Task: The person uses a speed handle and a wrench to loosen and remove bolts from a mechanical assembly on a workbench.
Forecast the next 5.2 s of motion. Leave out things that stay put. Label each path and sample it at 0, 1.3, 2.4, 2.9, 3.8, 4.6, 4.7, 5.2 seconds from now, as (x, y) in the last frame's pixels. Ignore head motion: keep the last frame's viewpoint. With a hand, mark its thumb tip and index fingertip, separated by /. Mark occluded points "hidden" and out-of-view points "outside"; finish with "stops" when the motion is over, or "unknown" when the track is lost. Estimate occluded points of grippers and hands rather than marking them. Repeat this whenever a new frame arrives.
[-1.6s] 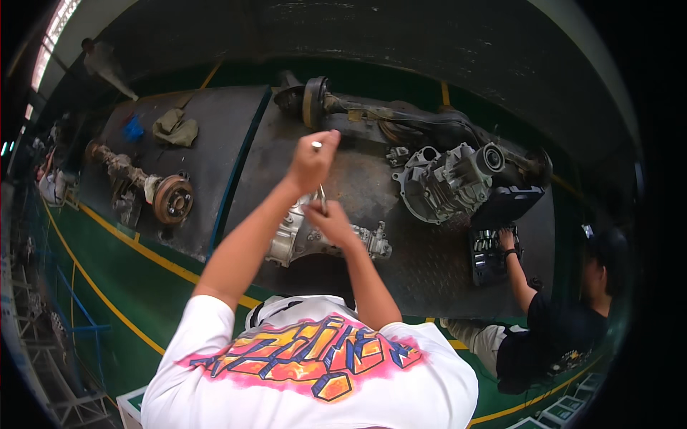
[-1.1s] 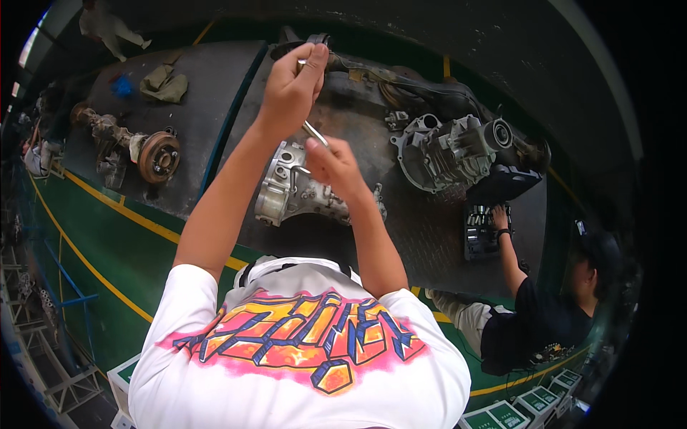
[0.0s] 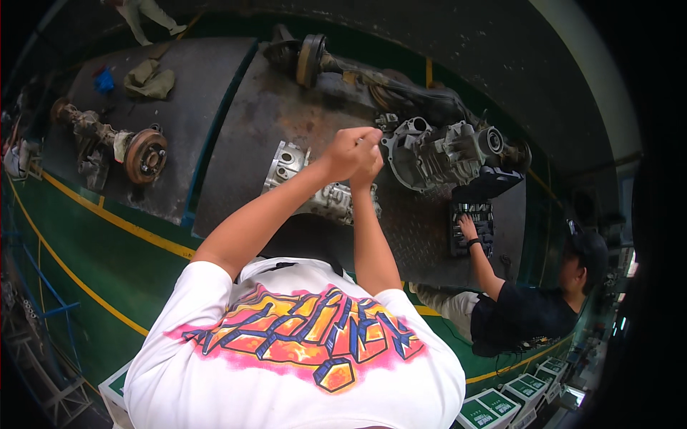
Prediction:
chrome speed handle: hidden (352, 162) (359, 161) (371, 147) (354, 193) (358, 193) (362, 197) (343, 192)
left hand: (376, 129)/(366, 145) (361, 117)/(354, 132) (402, 174)/(386, 172) (381, 116)/(372, 137) (361, 169)/(351, 187) (379, 184)/(367, 198) (386, 187)/(373, 201) (354, 166)/(341, 185)
right hand: (359, 138)/(357, 152) (364, 153)/(348, 168) (370, 136)/(353, 145) (390, 130)/(378, 146) (367, 185)/(354, 200) (368, 188)/(353, 201) (365, 180)/(352, 193) (355, 190)/(341, 204)

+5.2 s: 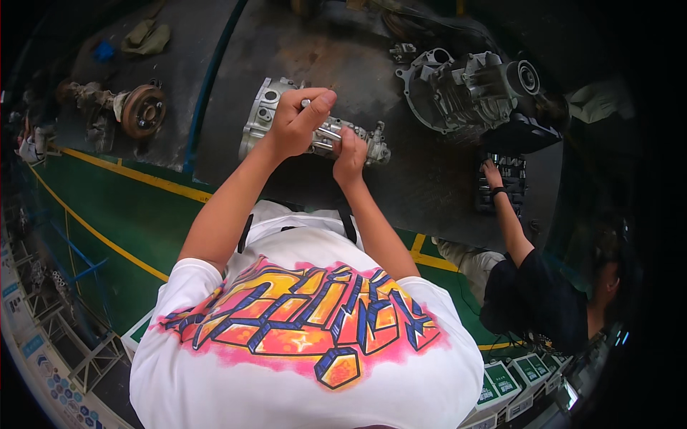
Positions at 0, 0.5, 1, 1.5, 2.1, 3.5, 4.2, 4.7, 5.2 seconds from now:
chrome speed handle: (331, 128) (279, 136) (297, 149) (335, 145) (313, 140) (304, 143) hidden hidden hidden
left hand: (332, 94)/(319, 118) (293, 63)/(292, 88) (351, 172)/(332, 173) (317, 142)/(315, 154) (311, 77)/(303, 104) (323, 83)/(314, 109) (345, 136)/(336, 149) (366, 158)/(355, 165) (332, 185)/(332, 186)
right hand: (351, 125)/(337, 141) (299, 117)/(288, 141) (304, 116)/(296, 139) (367, 111)/(346, 132) (313, 156)/(307, 153) (302, 142)/(315, 153) (283, 162)/(291, 168) (301, 134)/(310, 144) (335, 156)/(347, 156)

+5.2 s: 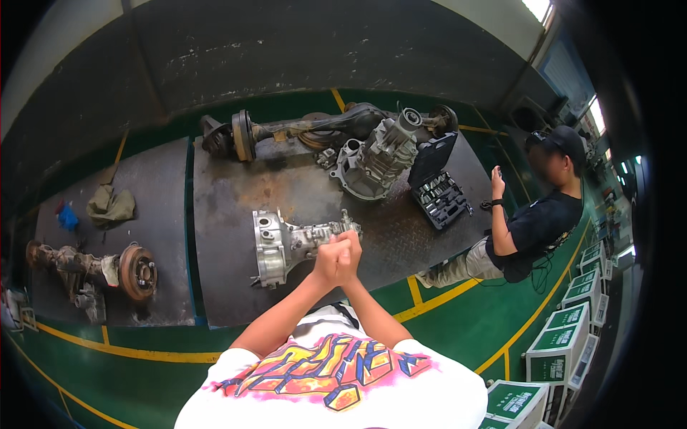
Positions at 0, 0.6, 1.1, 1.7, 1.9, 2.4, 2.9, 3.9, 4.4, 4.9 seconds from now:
chrome speed handle: hidden (338, 221) (336, 220) (333, 218) (334, 227) (357, 230) (348, 230) (350, 214) (324, 219) (349, 201)
left hand: (349, 245)/(346, 252) (371, 217)/(363, 229) (368, 218)/(360, 234) (318, 188)/(320, 211) (325, 203)/(324, 223) (375, 228)/(370, 238) (399, 228)/(386, 235) (393, 210)/(382, 222) (366, 184)/(359, 199) (342, 185)/(338, 204)
right hand: (331, 240)/(338, 238) (319, 216)/(328, 220) (339, 214)/(346, 224) (320, 213)/(327, 222) (325, 226)/(328, 228) (341, 231)/(339, 233) (324, 210)/(333, 226) (331, 193)/(339, 211) (301, 217)/(317, 229) (348, 226)/(341, 229)

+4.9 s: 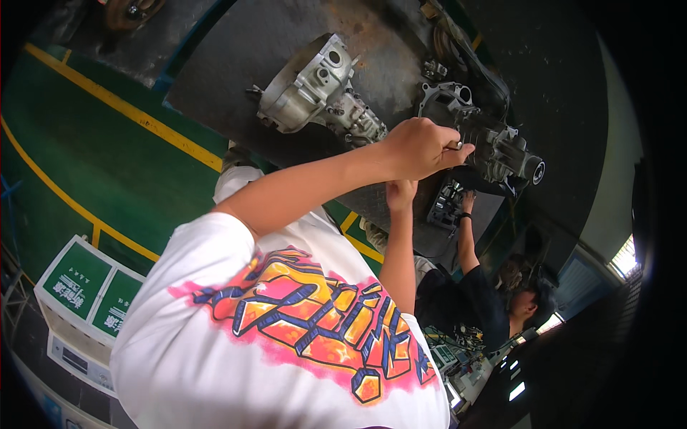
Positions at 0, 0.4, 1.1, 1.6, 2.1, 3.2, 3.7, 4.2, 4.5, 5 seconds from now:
chrome speed handle: (440, 150) (429, 183) (339, 242) (351, 233) (342, 205) (366, 199) (367, 203) (369, 200) (390, 204) (390, 204)
long combination wrench: hidden hidden hidden hidden hidden (457, 222) (457, 222) (410, 235) (392, 211) (356, 179)
short combination wrench: hidden hidden hidden hidden hidden (451, 227) (452, 227) (421, 222) (382, 216) (335, 180)
left hand: (467, 146)/(438, 146) (438, 200)/(441, 180) (327, 212)/(315, 207) (336, 217)/(319, 215) (329, 208)/(319, 206) (347, 176)/(344, 173) (346, 176)/(349, 172) (344, 186)/(351, 178) (386, 211)/(385, 210) (326, 165)/(328, 167)
right hand: (402, 155)/(392, 148) (450, 182)/(432, 194) (383, 258)/(368, 261) (394, 237)/(381, 245) (381, 202)/(375, 212) (412, 191)/(411, 190) (424, 196)/(429, 189) (411, 214)/(405, 212) (382, 225)/(375, 224) (353, 191)/(343, 194)

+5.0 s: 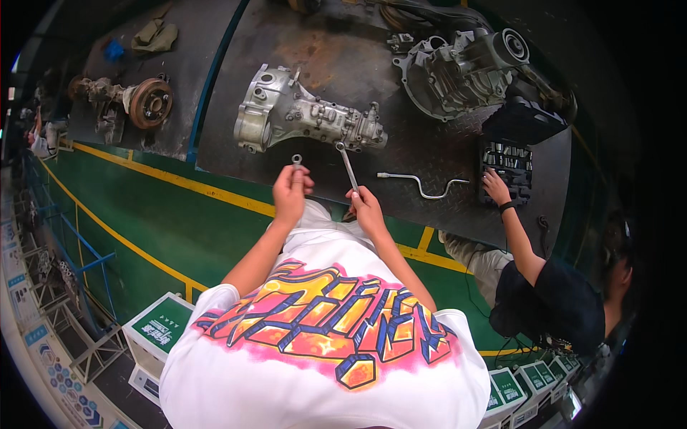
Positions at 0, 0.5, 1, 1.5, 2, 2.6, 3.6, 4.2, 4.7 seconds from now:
long combination wrench: (350, 174) (335, 168) (326, 165) (324, 164) (323, 166) (328, 165) (352, 166) (321, 165) (312, 168)
short combination wrench: (296, 175) (244, 183) (281, 173) (295, 154) (297, 150) (297, 147) (301, 150) (302, 173) (305, 181)
left hand: (299, 168)/(306, 170) (247, 180)/(253, 181) (283, 169)/(287, 174) (299, 150)/(304, 154) (302, 145)/(307, 149) (300, 142)/(303, 145) (306, 148)/(308, 153) (318, 176)/(311, 172) (312, 183)/(313, 183)
right hand: (354, 187)/(348, 193) (332, 174)/(332, 190) (324, 169)/(318, 187) (324, 168)/(320, 187) (321, 171)/(316, 188) (326, 173)/(324, 190) (348, 174)/(338, 182) (326, 167)/(320, 161) (320, 154)/(317, 151)

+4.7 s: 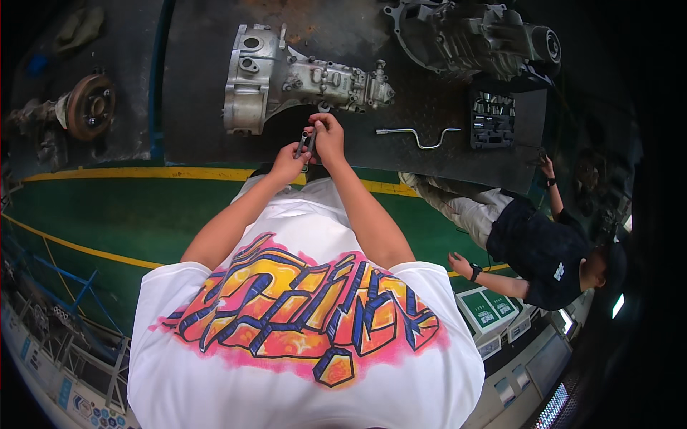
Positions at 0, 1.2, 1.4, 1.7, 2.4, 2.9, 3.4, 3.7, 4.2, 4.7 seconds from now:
long combination wrench: (313, 137) (365, 142) (366, 141) (366, 141) (366, 141) (366, 141) (370, 140) (361, 140) (395, 133) (462, 186)
short combination wrench: (301, 149) (302, 136) (299, 129) (308, 130) (311, 132) (361, 149) (390, 149) (386, 151) (395, 149) (406, 148)
left hand: (311, 151)/(310, 150) (297, 124)/(294, 121) (296, 127)/(290, 131) (300, 141)/(302, 130) (305, 147)/(312, 146) (325, 148)/(326, 150) (339, 144)/(341, 136) (333, 144)/(333, 137) (354, 147)/(353, 146) (388, 199)/(387, 185)
right hand: (317, 119)/(312, 115) (348, 149)/(343, 141) (318, 134)/(308, 134) (314, 110)/(305, 117) (317, 111)/(309, 119) (374, 143)/(367, 141) (388, 150)/(386, 148) (387, 154)/(386, 146) (422, 114)/(398, 117) (496, 145)/(473, 132)

